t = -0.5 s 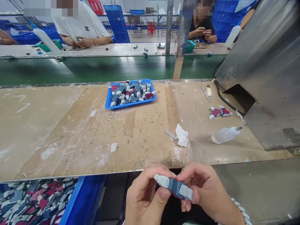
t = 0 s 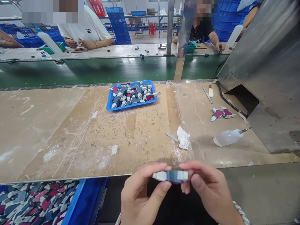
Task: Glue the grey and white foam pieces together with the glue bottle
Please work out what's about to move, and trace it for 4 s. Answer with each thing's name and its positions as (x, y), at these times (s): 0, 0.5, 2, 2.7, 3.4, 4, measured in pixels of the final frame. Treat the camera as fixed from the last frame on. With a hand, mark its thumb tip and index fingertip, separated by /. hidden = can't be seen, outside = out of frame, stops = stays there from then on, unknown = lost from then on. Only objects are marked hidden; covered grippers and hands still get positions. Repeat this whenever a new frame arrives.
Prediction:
grey, white and maroon foam piece: (172, 176) (163, 158) (163, 153) (163, 153) (163, 153) (165, 156)
translucent plastic glue bottle: (229, 137) (229, 137) (201, 153) (196, 156) (195, 159) (218, 164)
left hand: (166, 178)/(164, 167) (160, 170)/(164, 169) (160, 157)/(163, 157) (160, 158)/(163, 157) (158, 158)/(161, 157) (161, 162)/(164, 157)
right hand: (192, 180)/(182, 170) (216, 147)/(241, 134) (191, 151)/(197, 148) (183, 156)/(192, 155) (182, 157)/(192, 158) (203, 160)/(216, 156)

